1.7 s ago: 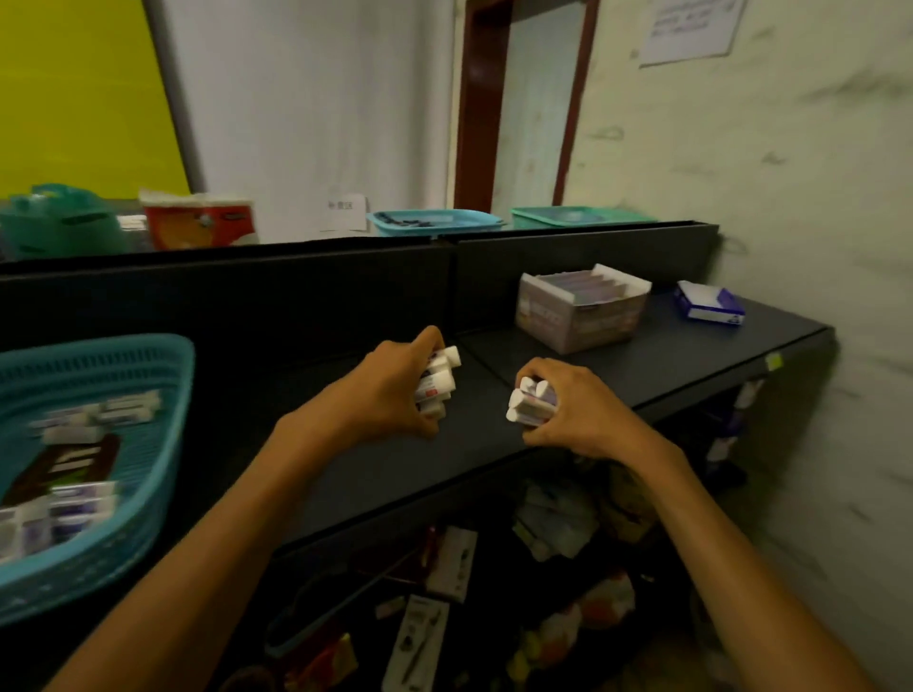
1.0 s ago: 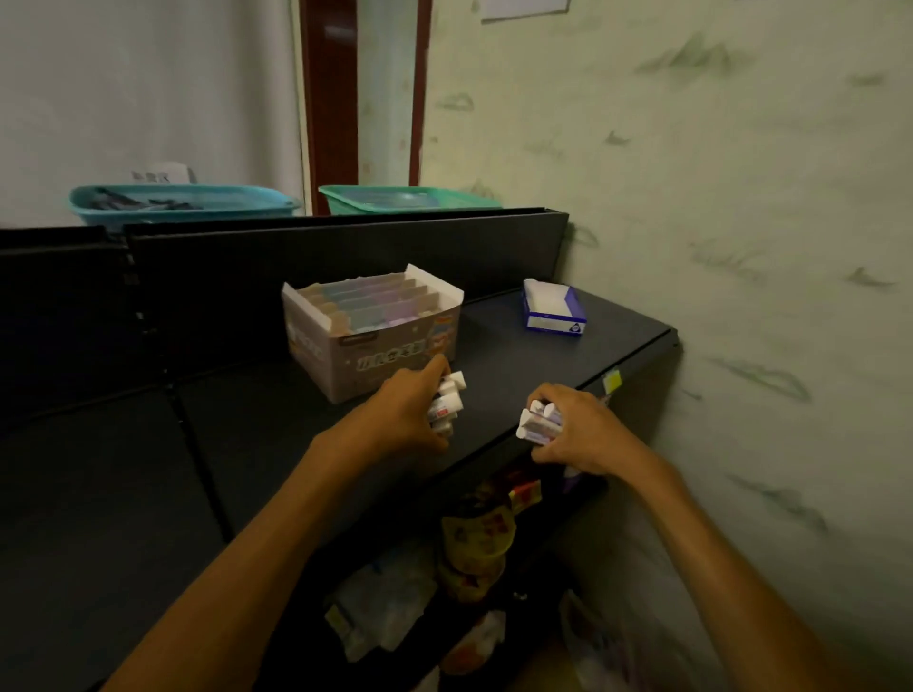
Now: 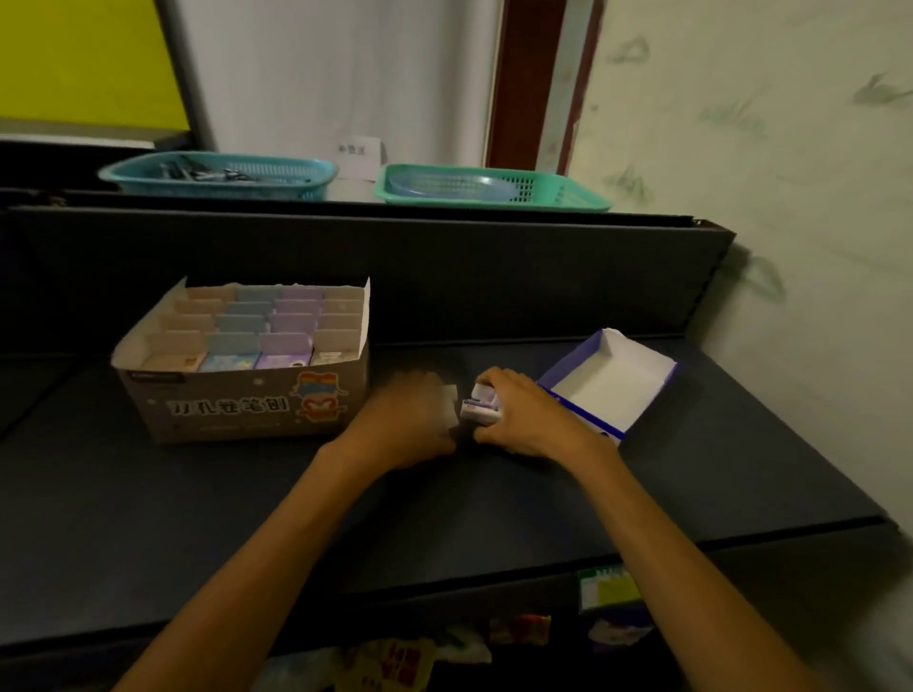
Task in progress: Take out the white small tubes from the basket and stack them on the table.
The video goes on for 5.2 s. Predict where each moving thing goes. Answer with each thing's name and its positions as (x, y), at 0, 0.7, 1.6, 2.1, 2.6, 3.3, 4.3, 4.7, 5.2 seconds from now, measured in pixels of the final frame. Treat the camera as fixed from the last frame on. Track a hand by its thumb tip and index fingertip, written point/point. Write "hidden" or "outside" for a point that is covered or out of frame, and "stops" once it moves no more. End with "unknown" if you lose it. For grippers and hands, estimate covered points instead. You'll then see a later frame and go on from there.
bunch of small white tubes: (448, 407) (425, 424) (425, 424) hidden hidden hidden hidden hidden hidden
left hand: (453, 440)/(445, 379) (453, 409)/(438, 314) outside outside outside outside outside outside outside
right hand: (472, 435)/(474, 379) (462, 388)/(465, 328) outside outside outside outside outside outside outside

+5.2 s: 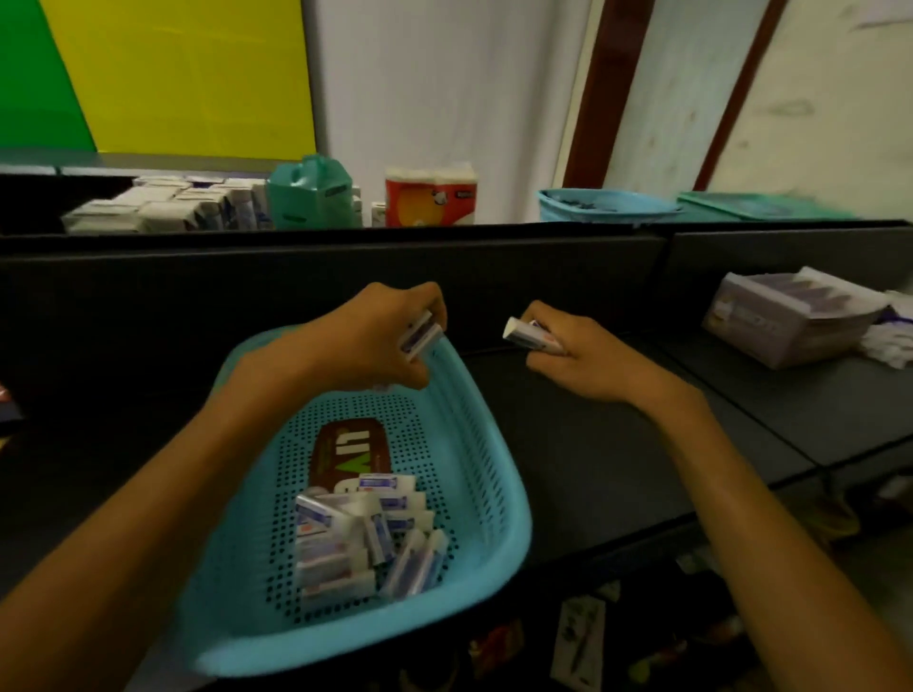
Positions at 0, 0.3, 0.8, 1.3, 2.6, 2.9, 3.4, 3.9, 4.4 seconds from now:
bunch of small white tubes: (419, 337) (599, 364) (866, 419) outside (889, 325) outside hidden hidden hidden
bunch of small white tubes: (531, 335) (701, 396) outside outside (900, 321) outside hidden hidden hidden
left hand: (429, 376)/(445, 325) (598, 399)/(617, 348) (864, 451)/(875, 410) outside (896, 335)/(875, 301) outside/(908, 294) outside/(898, 288) (833, 394)/(792, 344) (690, 443)/(639, 388)
right hand: (524, 359)/(524, 343) (687, 416)/(692, 401) outside outside (897, 337)/(872, 306) outside/(898, 297) outside/(907, 281) (845, 366)/(811, 329) (696, 403)/(661, 359)

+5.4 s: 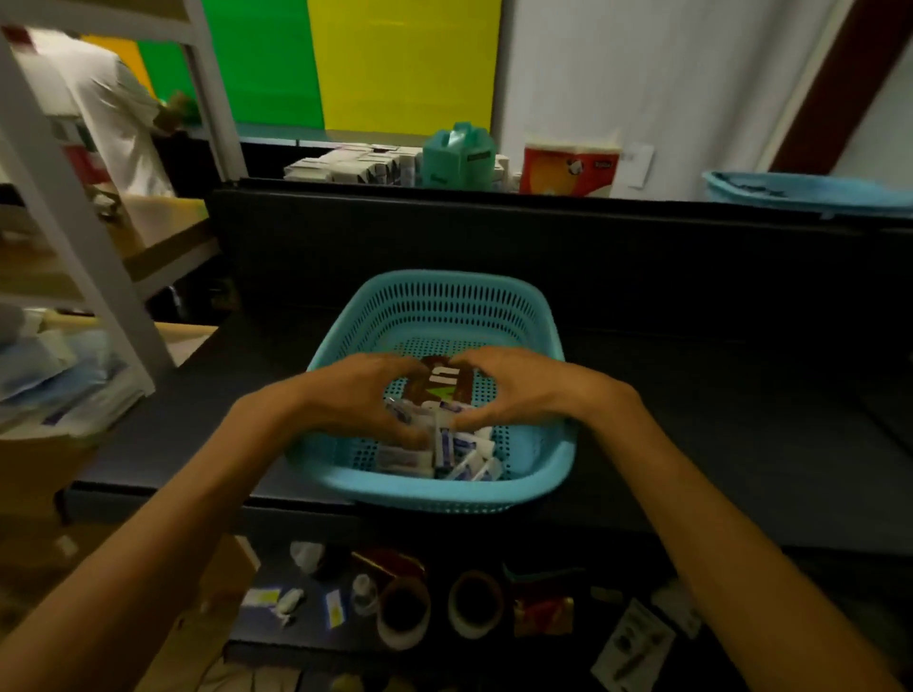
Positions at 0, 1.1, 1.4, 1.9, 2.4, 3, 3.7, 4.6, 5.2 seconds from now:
bunch of small white tubes: (408, 435) (418, 426) (420, 425) (419, 423) (418, 423) (418, 422) (415, 424) (401, 366) (662, 406)
bunch of small white tubes: (468, 445) (457, 431) (460, 431) (465, 429) (466, 429) (468, 419) (452, 443) (508, 338) (850, 452)
left hand: (426, 438)/(439, 371) (406, 469)/(442, 384) (400, 467)/(431, 399) (397, 463)/(417, 418) (396, 448)/(427, 409) (397, 456)/(459, 391) (406, 441)/(438, 411) (408, 391)/(425, 365) (657, 429)/(680, 405)
right hand: (450, 422)/(440, 371) (472, 470)/(425, 379) (473, 463)/(423, 377) (463, 464)/(456, 400) (471, 453)/(456, 416) (468, 441)/(442, 409) (458, 470)/(438, 447) (495, 366)/(488, 342) (811, 475)/(825, 458)

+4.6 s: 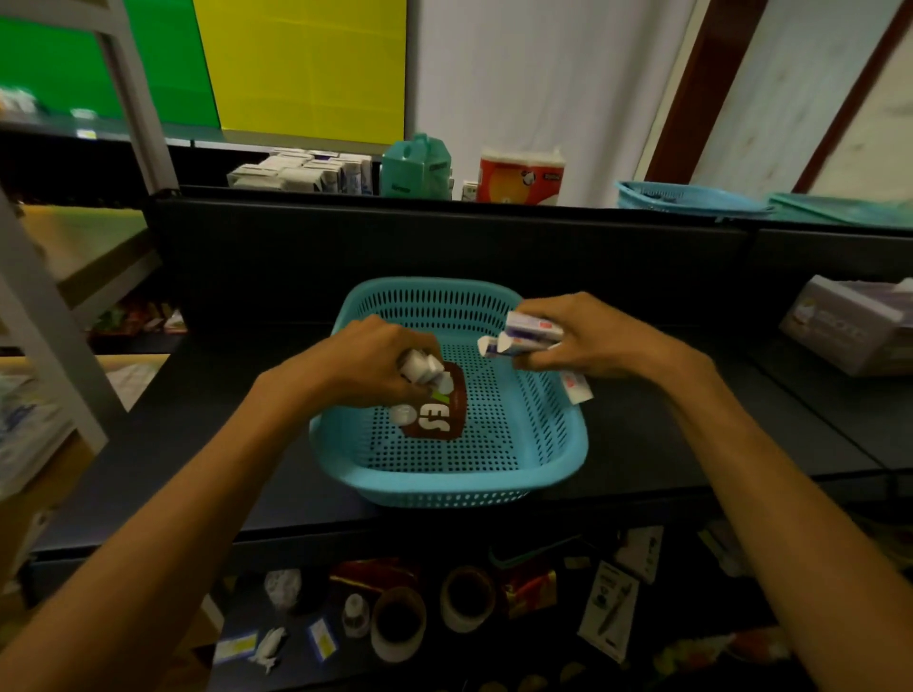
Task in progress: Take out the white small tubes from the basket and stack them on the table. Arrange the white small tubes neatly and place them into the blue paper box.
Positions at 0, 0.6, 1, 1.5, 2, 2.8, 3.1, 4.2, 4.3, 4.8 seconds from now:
bunch of small white tubes: (422, 372) (665, 381) (911, 430) outside outside outside outside hidden hidden hidden
bunch of small white tubes: (528, 337) (793, 400) outside outside outside outside outside hidden hidden hidden
left hand: (433, 396)/(443, 369) (662, 400)/(676, 379) outside outside outside outside outside outside outside outside
right hand: (517, 363)/(506, 341) (766, 422)/(775, 407) outside outside outside outside outside outside outside outside

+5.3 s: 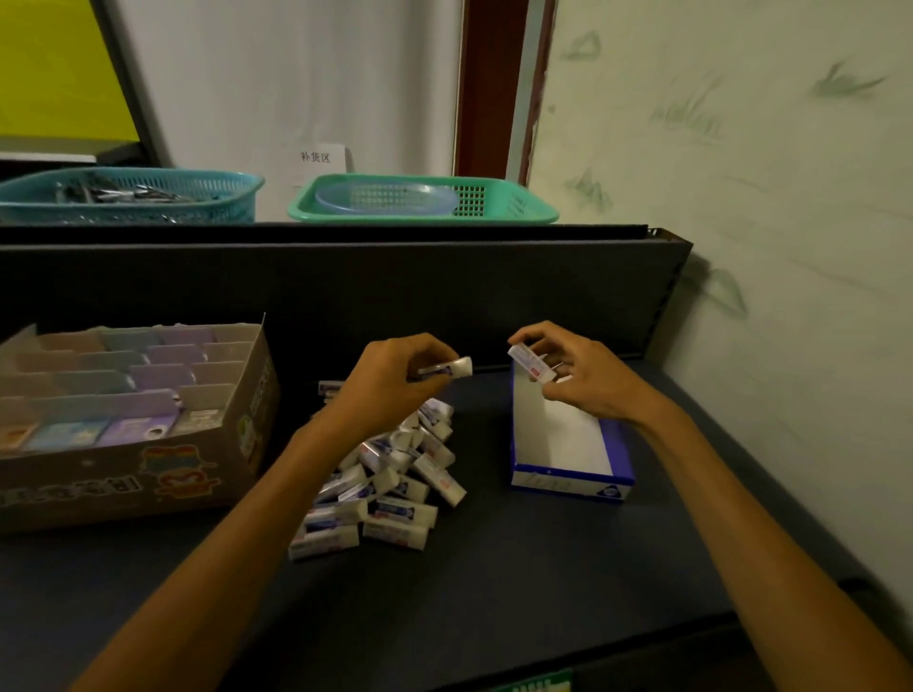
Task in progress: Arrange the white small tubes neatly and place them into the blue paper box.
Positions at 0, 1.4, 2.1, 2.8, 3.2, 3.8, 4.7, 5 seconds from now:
blue and white paper box: (568, 432) (568, 432) (568, 432) (568, 432) (568, 432) (550, 442) (540, 449) (540, 449)
small white tube with blue label: (445, 368) (512, 379) (503, 365) (520, 374) (517, 385) (506, 388) stops
small white tube with blue label: (532, 362) (563, 361) (553, 361) (561, 370) (555, 376) (545, 380) (538, 385) (534, 384)
left hand: (446, 377)/(456, 353) (519, 387)/(525, 356) (504, 378)/(513, 351) (512, 378)/(519, 358) (516, 382)/(516, 369) (497, 385)/(506, 375) (497, 386)/(502, 379) (495, 387)/(499, 379)
right hand: (539, 390)/(512, 341) (557, 379)/(556, 350) (546, 371)/(540, 351) (552, 382)/(548, 365) (553, 382)/(544, 371) (543, 383)/(528, 369) (522, 383)/(518, 374) (524, 382)/(512, 372)

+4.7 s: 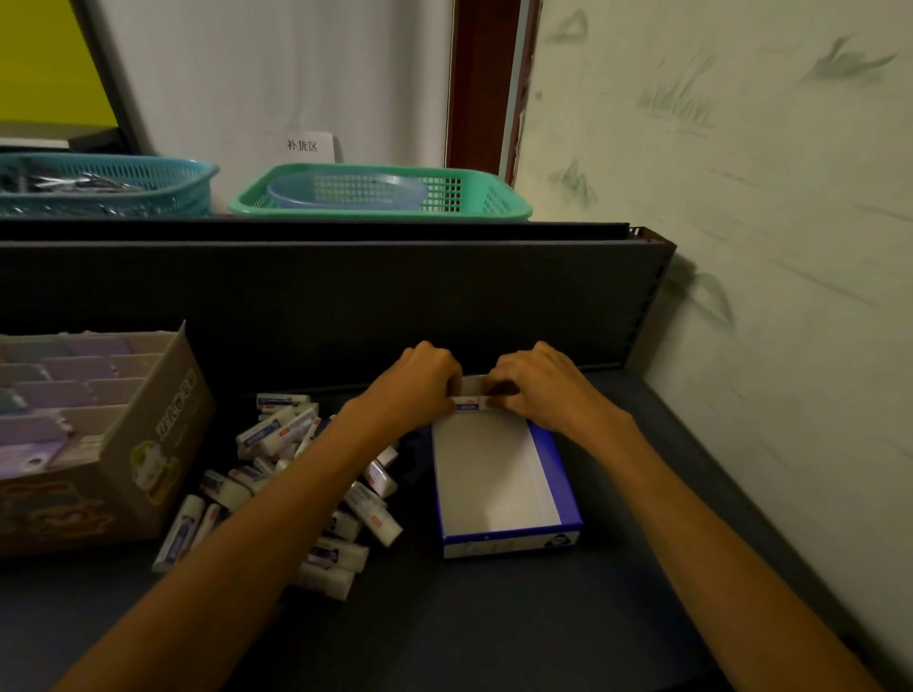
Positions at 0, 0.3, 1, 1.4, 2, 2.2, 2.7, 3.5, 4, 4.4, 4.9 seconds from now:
small white tube with blue label: hidden hidden hidden hidden (300, 460) (296, 457) (299, 439) (304, 430) (348, 412) (417, 403) (442, 392)
small white tube with blue label: hidden hidden hidden hidden (379, 453) (379, 456) (385, 450) (381, 428) (437, 409) (505, 386) (521, 375)
left hand: (455, 401)/(461, 393) (454, 402)/(459, 393) (455, 402)/(461, 393) (424, 390)/(422, 363) (321, 476)/(330, 435) (318, 472)/(328, 439) (322, 446)/(311, 434) (303, 449)/(322, 403) (357, 436)/(350, 398) (424, 421)/(431, 390) (453, 403)/(457, 365)
right hand: (483, 398)/(481, 387) (486, 397)/(475, 385) (503, 402)/(496, 378) (473, 396)/(461, 358) (367, 476)/(365, 439) (366, 480)/(369, 446) (394, 455)/(383, 430) (398, 441)/(396, 418) (443, 414)/(450, 385) (507, 382)/(506, 352) (519, 370)/(506, 341)

